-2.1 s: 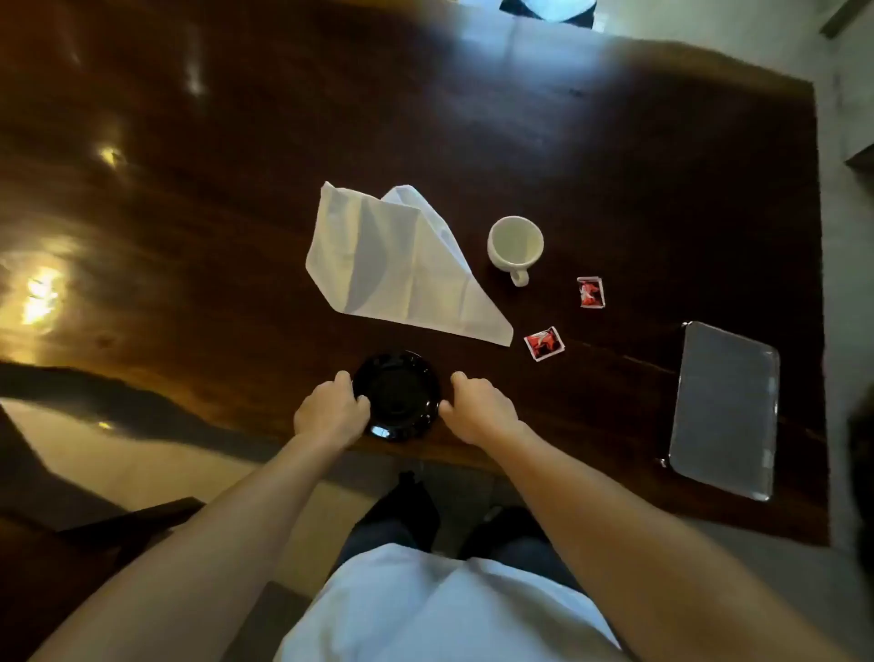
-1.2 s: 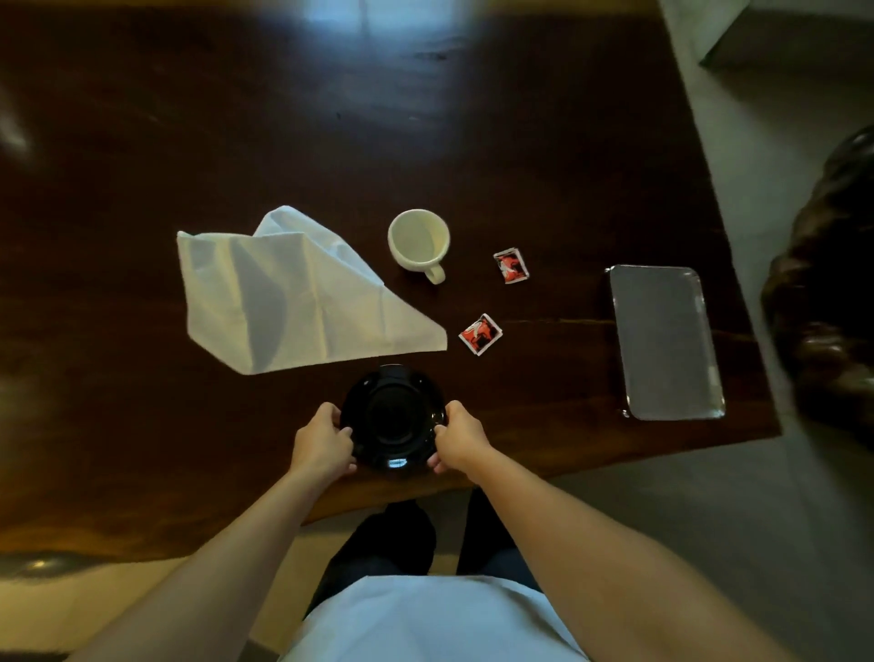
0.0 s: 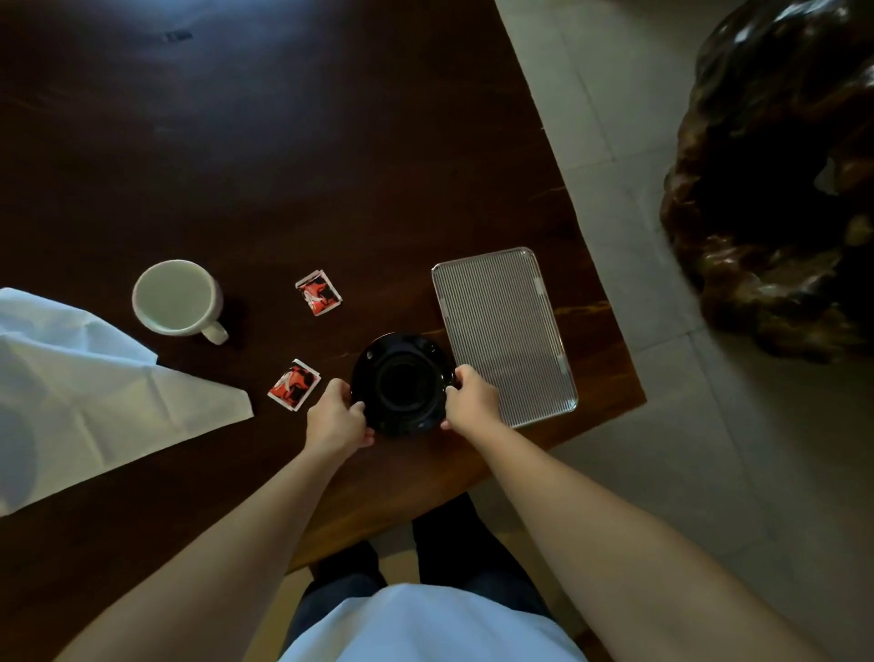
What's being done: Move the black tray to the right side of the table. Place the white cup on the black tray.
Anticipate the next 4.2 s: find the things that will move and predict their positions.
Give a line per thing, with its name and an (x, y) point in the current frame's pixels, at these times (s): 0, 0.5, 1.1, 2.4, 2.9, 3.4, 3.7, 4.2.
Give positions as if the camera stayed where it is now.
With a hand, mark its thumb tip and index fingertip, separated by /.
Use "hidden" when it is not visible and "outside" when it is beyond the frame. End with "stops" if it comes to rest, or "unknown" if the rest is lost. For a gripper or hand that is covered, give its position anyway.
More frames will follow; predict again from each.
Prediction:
white cup: (178, 299) (178, 299) (178, 299) (180, 298) (205, 304) (329, 329) (378, 360) (400, 379)
left hand: (357, 401)/(356, 392) (355, 400)/(352, 389) (357, 396)/(353, 387) (196, 345)/(123, 295) (227, 338)/(150, 292) (347, 368)/(274, 303) (396, 400)/(336, 333) (413, 410)/(360, 351)
right hand: (454, 385)/(452, 375) (451, 383)/(451, 377) (449, 379)/(452, 380) (208, 328)/(198, 246) (220, 339)/(210, 273) (344, 372)/(338, 308) (388, 403)/(385, 341) (406, 415)/(406, 357)

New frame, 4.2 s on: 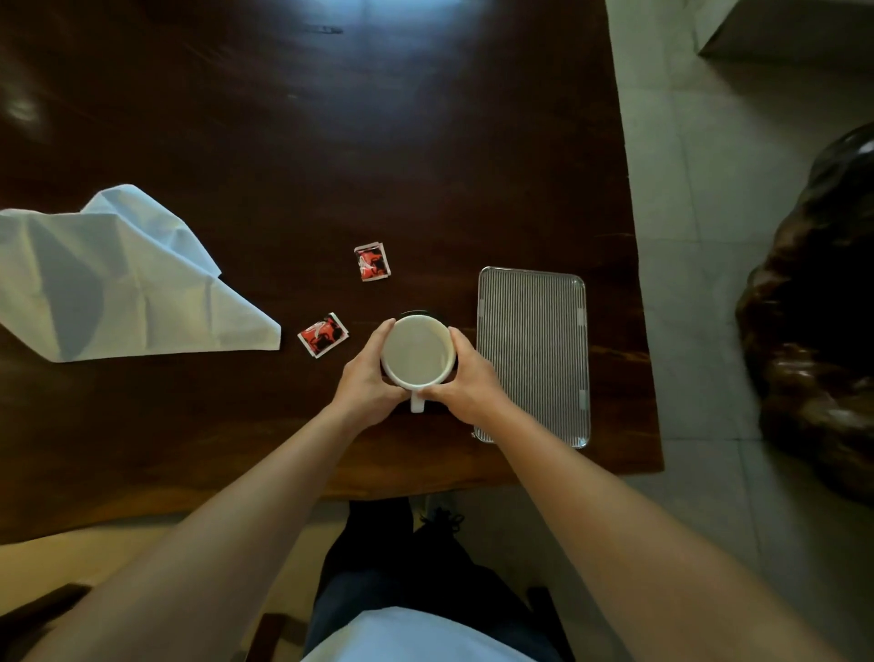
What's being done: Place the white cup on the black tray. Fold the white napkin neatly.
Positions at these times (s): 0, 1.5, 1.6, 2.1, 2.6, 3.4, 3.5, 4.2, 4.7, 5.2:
white cloth napkin: (116, 283) (116, 283) (116, 283) (116, 283) (126, 284) (45, 261) (47, 262) outside outside (127, 341)
left hand: (421, 386)/(390, 318) (298, 383)/(297, 382) (275, 389)/(277, 387) (106, 381)/(112, 375) (74, 342)/(57, 345) outside outside outside outside outside
right hand: (412, 386)/(430, 334) (314, 361)/(318, 364) (293, 363)/(297, 369) (203, 356)/(210, 333) (210, 364)/(207, 315) outside/(7, 270) outside outside (150, 102)/(97, 70) (274, 362)/(267, 375)

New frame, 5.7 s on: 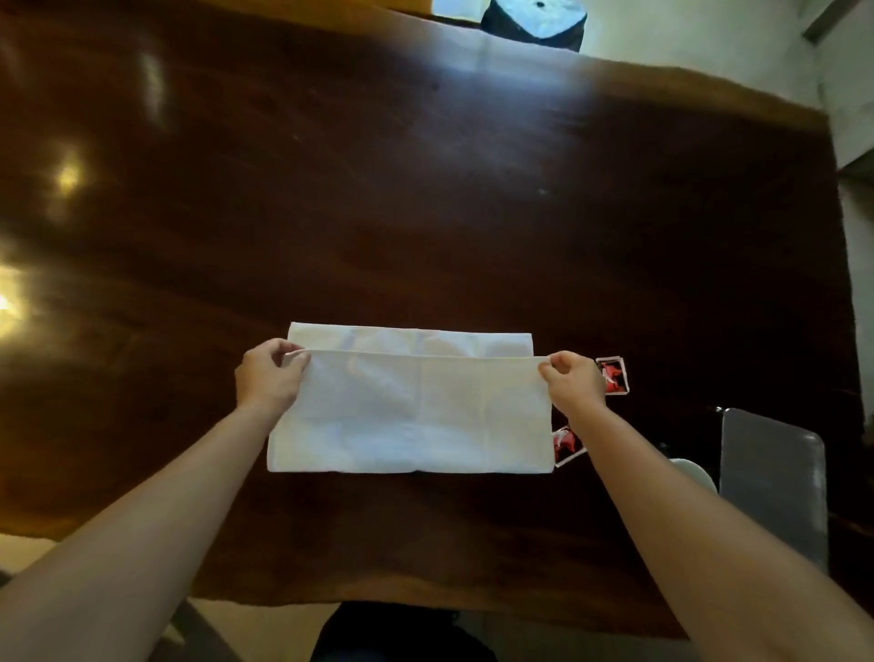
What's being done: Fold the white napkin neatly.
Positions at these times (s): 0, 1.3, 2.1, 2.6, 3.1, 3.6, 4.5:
white cloth napkin: (412, 403) (407, 383) (405, 383) (404, 387) (410, 396) (391, 408) (427, 368)
left hand: (306, 351)/(303, 354) (341, 407)/(323, 368) (334, 419)/(306, 378) (393, 355)/(422, 339) (395, 347)/(419, 332) (348, 380)/(357, 365) (358, 331)/(355, 328)
right hand: (541, 362)/(537, 366) (377, 403)/(381, 366) (478, 364)/(498, 331) (410, 457)/(446, 445) (417, 453)/(439, 444) (459, 444)/(454, 435) (517, 421)/(515, 414)

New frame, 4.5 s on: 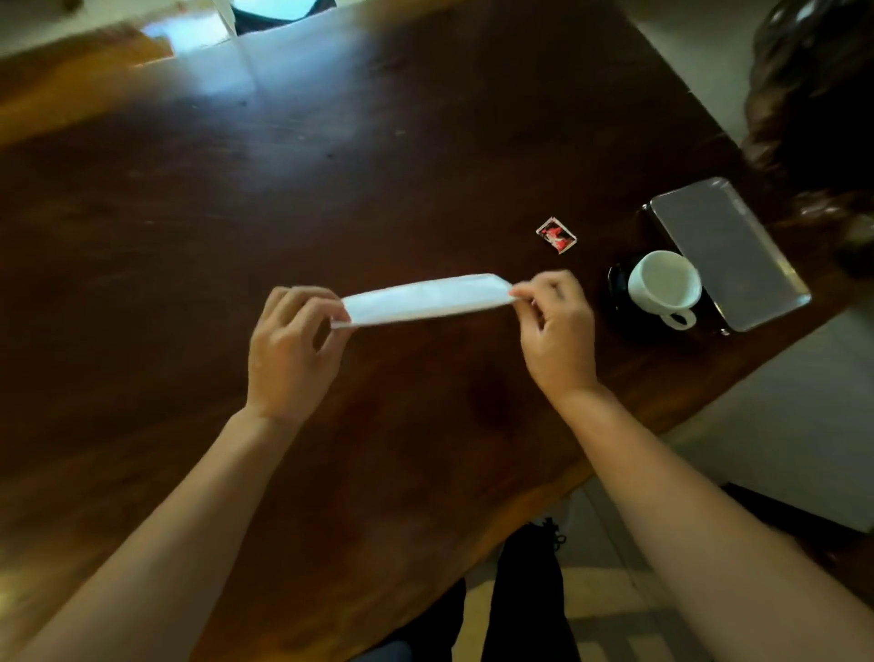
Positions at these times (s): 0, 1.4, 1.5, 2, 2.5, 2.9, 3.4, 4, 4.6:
white cloth napkin: (423, 299) (410, 391) (408, 392) (410, 400) (418, 396) (414, 399) (421, 409) stops
left hand: (343, 317)/(339, 316) (344, 376)/(328, 368) (349, 367)/(314, 350) (351, 420)/(348, 422) (364, 417)/(338, 394) (370, 428)/(354, 405) (373, 429)/(360, 418) (365, 432)/(362, 428) (365, 405)/(386, 411)
right hand: (520, 296)/(515, 293) (448, 344)/(443, 337) (436, 347)/(429, 342) (446, 359)/(432, 353) (467, 369)/(468, 334) (467, 384)/(456, 351) (475, 382)/(469, 379) (479, 379)/(480, 376) (471, 371)/(468, 361)

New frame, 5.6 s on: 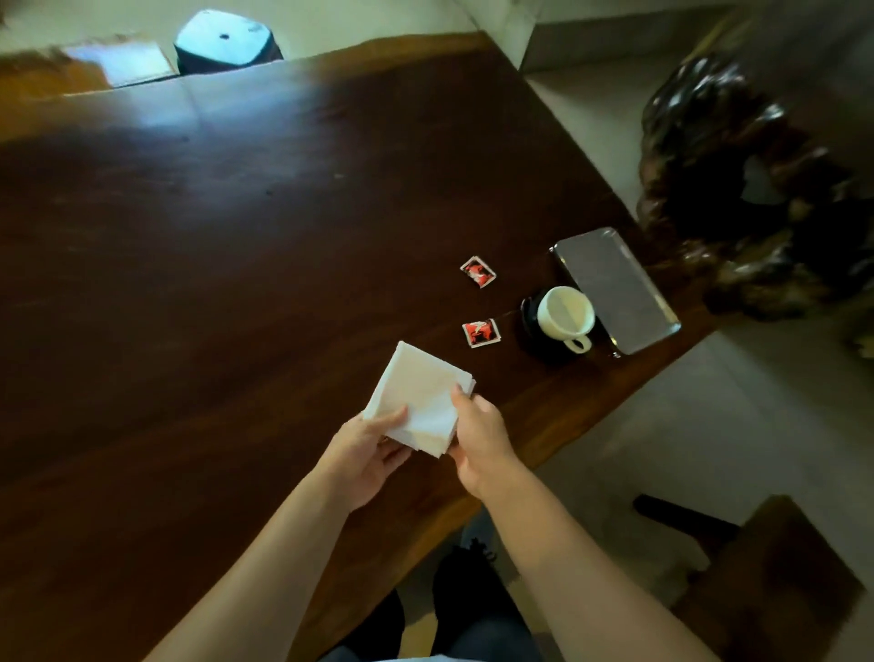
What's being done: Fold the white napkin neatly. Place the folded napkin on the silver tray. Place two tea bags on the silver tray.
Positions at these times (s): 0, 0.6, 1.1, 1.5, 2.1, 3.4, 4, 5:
white cloth napkin: (419, 397) (516, 344) (648, 275) (625, 256) (602, 250) stops
red tea bag packet: (481, 332) (481, 332) (481, 332) (481, 332) (481, 332) (484, 330) (486, 333) (553, 273)
red tea bag packet: (478, 272) (478, 272) (478, 272) (478, 272) (478, 272) (478, 271) (477, 276) (553, 276)
left hand: (413, 410)/(407, 399) (490, 309)/(489, 336) (619, 251)/(630, 275) (601, 243)/(608, 257) (600, 260)/(587, 250) (486, 317)/(465, 307) (487, 333)/(483, 330) (573, 270)/(556, 275)
right hand: (452, 381)/(442, 386) (542, 306)/(538, 316) (668, 246)/(662, 264) (644, 240)/(638, 243) (629, 256)/(613, 246) (490, 270)/(478, 255) (486, 283)/(488, 279) (576, 270)/(556, 261)

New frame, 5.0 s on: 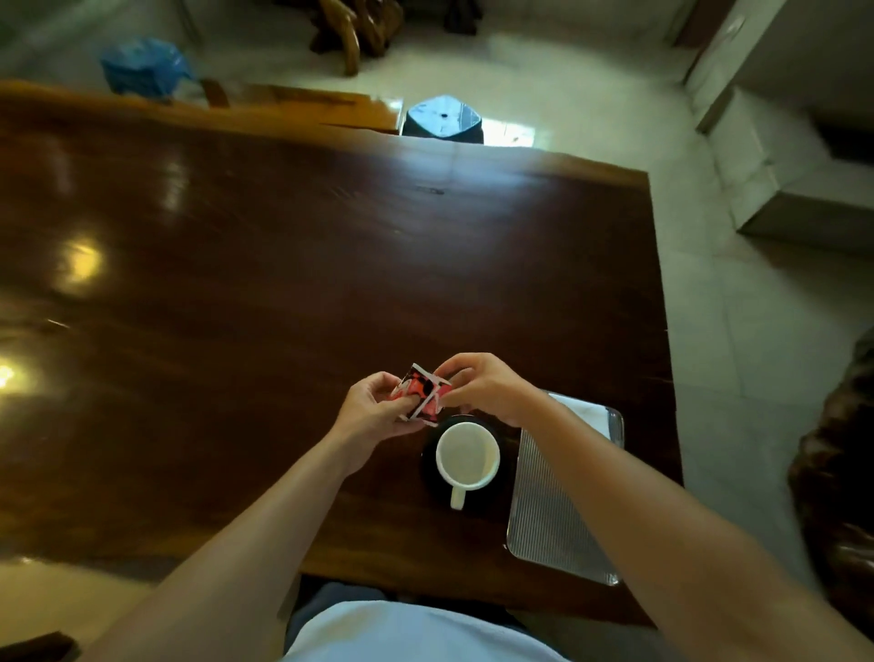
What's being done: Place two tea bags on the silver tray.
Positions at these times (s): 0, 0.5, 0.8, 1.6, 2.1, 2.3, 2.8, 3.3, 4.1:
red tea bag packet: (415, 392) (439, 406) (432, 390) (424, 398) (469, 433) (502, 456) (545, 501) (548, 499) (558, 506)
red tea bag packet: (434, 400) (468, 422) (450, 436) (452, 404) (532, 451) (569, 473) (582, 513) (582, 516) (589, 518)
left hand: (423, 400)/(412, 395) (441, 415)/(427, 383) (432, 383)/(432, 380) (456, 394)/(452, 397) (484, 441)/(489, 442) (518, 474)/(519, 466) (553, 516)/(548, 521) (555, 507)/(534, 525) (556, 508)/(537, 526)
right hand: (441, 404)/(435, 385) (465, 398)/(446, 392) (452, 418)/(440, 405) (453, 389)/(430, 394) (529, 440)/(531, 441) (574, 486)/(578, 465) (594, 532)/(600, 511) (594, 530)/(605, 533) (596, 533)/(598, 538)

